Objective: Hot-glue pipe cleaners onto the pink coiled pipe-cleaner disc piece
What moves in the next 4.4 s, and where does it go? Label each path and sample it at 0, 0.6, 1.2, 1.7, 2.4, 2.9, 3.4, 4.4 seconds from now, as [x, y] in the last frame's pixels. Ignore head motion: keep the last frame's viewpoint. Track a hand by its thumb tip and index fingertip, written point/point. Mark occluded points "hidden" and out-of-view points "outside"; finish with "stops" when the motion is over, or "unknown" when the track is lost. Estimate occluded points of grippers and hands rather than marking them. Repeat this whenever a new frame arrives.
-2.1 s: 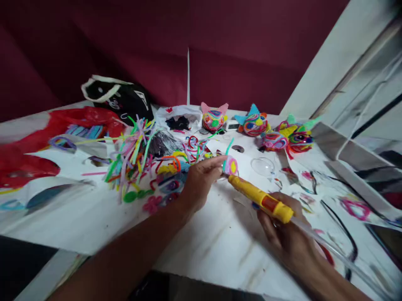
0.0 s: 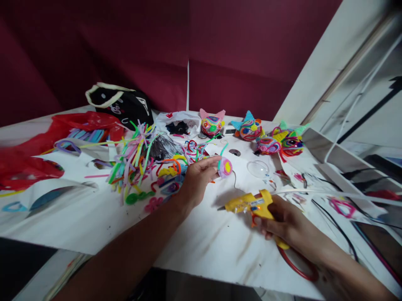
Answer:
pink coiled pipe-cleaner disc with teal strand: [225, 167] [230, 172] [228, 173] [228, 174] [228, 176] [230, 187] [235, 192] [236, 189]
left hand: [220, 168]/[222, 159] [225, 174]/[229, 161] [224, 176]/[230, 164] [226, 178]/[230, 164] [227, 179]/[230, 166] [228, 188]/[232, 166] [232, 191]/[231, 165] [232, 190]/[232, 162]

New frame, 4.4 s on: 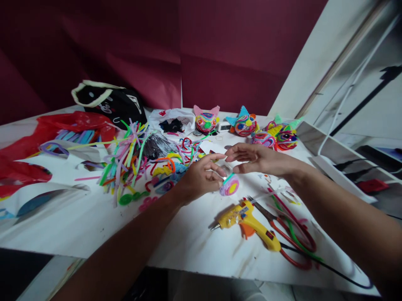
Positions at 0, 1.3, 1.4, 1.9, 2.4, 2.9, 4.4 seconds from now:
left hand: [225, 187]/[225, 159] [228, 183]/[223, 154] [227, 183]/[223, 154] [226, 183]/[227, 160] [223, 174]/[224, 159] [225, 180]/[224, 159] [222, 169]/[218, 161]
right hand: [235, 172]/[228, 161] [237, 171]/[236, 166] [237, 171]/[232, 165] [240, 172]/[235, 167] [237, 172]/[233, 168] [238, 169]/[233, 164] [226, 172]/[226, 167]

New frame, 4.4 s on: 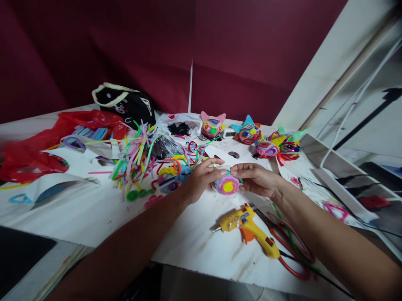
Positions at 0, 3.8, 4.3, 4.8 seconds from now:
yellow hot glue gun: [246, 222] [249, 175] [253, 175] [256, 180]
pink coiled pipe-cleaner disc with teal strand: [227, 185] [210, 166] stops
left hand: [227, 172]/[224, 165] [206, 159]/[214, 159] stops
right hand: [231, 176]/[231, 172] [257, 195]/[253, 185] [262, 196]/[262, 187] [259, 203]/[257, 184]

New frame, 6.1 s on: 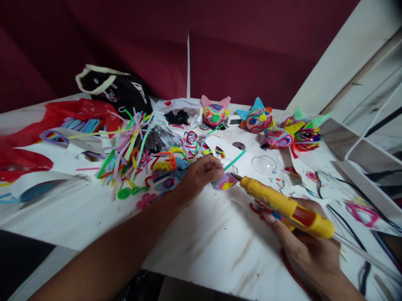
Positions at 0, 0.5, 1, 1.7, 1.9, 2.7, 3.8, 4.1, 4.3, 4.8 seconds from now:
yellow hot glue gun: [282, 205] [279, 208] [273, 207] [272, 207] [273, 207] [271, 209] [280, 202] [276, 202] [264, 199] [237, 194]
pink coiled pipe-cleaner disc with teal strand: [225, 181] [229, 179] [230, 180] [231, 179] [231, 179] [230, 180] [229, 181] [222, 174] [216, 171] [216, 164]
left hand: [226, 172]/[221, 171] [226, 173]/[223, 169] [226, 177]/[226, 171] [226, 177]/[227, 171] [227, 177]/[226, 172] [228, 179]/[226, 172] [225, 180]/[223, 171] [217, 171]/[214, 166] [210, 167]/[206, 164] [207, 161]/[202, 161]

